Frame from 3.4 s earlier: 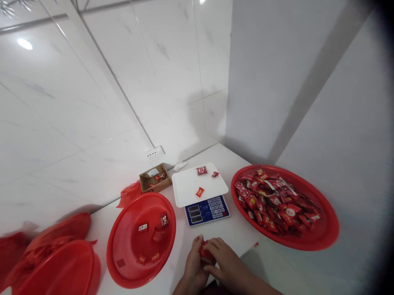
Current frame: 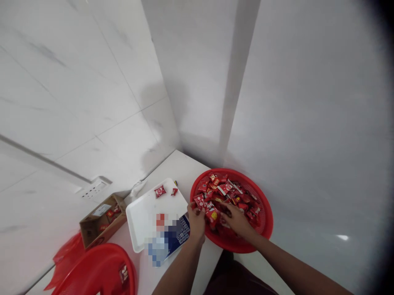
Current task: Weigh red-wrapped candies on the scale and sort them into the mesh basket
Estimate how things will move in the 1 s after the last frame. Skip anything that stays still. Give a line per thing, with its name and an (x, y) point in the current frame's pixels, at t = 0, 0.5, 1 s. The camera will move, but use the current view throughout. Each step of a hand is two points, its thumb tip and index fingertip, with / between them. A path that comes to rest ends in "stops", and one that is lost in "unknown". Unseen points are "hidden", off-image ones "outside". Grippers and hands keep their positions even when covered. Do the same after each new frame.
long red and white candy packet: (200, 202) (186, 228) (143, 221)
large red packet with yellow patch: (212, 214) (209, 227) (205, 237)
left hand: (204, 206)/(197, 202) (192, 227)/(189, 224) (151, 220)/(150, 222)
right hand: (220, 213)/(217, 204) (212, 224)/(211, 216) (206, 232)/(207, 224)

